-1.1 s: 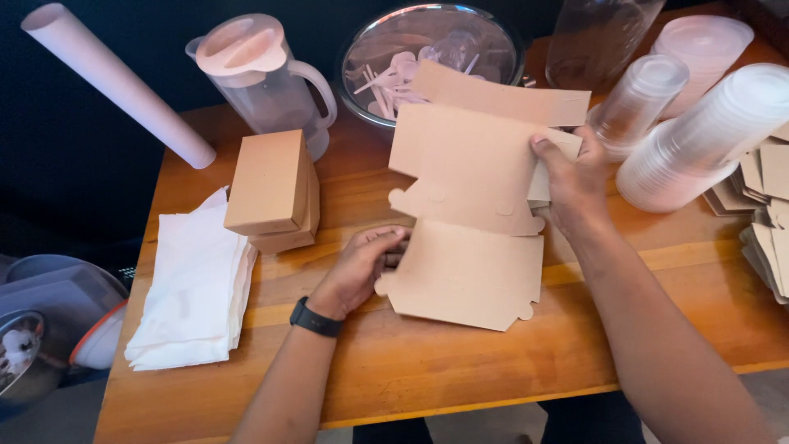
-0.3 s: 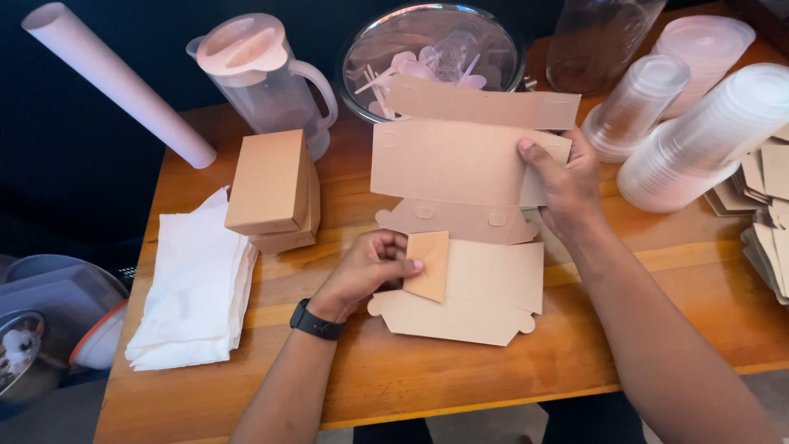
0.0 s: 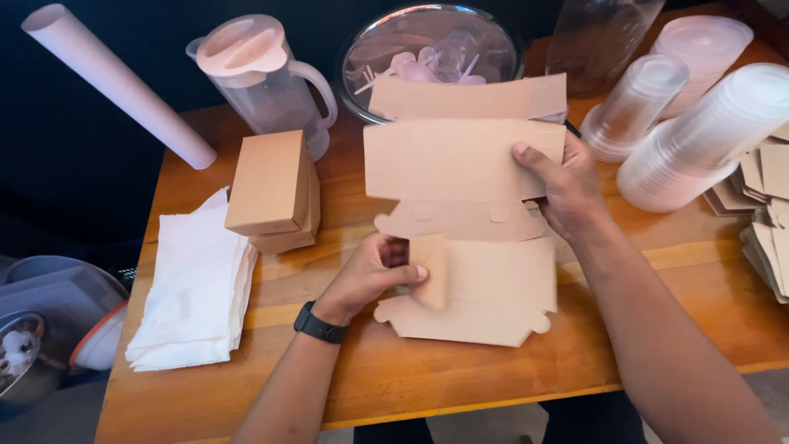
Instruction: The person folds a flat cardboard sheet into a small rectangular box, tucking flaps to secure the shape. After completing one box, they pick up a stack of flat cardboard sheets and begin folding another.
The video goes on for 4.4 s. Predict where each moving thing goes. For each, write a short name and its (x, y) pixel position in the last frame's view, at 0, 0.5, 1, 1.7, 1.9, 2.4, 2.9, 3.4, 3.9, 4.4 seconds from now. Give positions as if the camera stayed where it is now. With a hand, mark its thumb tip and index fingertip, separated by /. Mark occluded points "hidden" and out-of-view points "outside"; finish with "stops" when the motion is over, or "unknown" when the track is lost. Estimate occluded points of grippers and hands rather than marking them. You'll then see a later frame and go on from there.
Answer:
flat die-cut cardboard box sheet: (464, 215) (411, 184) (420, 193) (433, 213) (459, 257) (461, 274) (457, 275) (458, 266) (437, 268) (435, 274)
left hand: (430, 267)/(428, 248) (375, 213)/(376, 201) (388, 215)/(389, 202) (407, 279)/(404, 269) (398, 298)/(406, 292) (420, 330)/(380, 292) (421, 343)/(419, 326) (427, 331)/(409, 315) (418, 336)/(419, 332) (417, 347)/(420, 343)
right hand: (512, 143)/(524, 133) (509, 223)/(482, 215) (471, 247)/(457, 229) (515, 231)/(544, 208) (463, 395)/(465, 354) (483, 354)/(482, 354) (510, 332)/(518, 303) (464, 340)/(459, 337) (472, 335)/(484, 320) (509, 330)/(523, 291)

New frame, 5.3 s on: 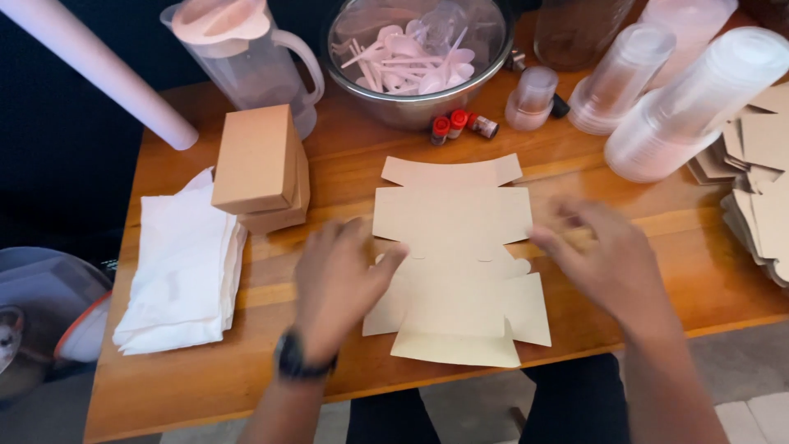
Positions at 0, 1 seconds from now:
flat die-cut cardboard box sheet: (454, 257) (445, 219)
left hand: (406, 250)/(365, 233) (401, 212)/(402, 201)
right hand: (534, 239)/(545, 219) (491, 176)/(501, 170)

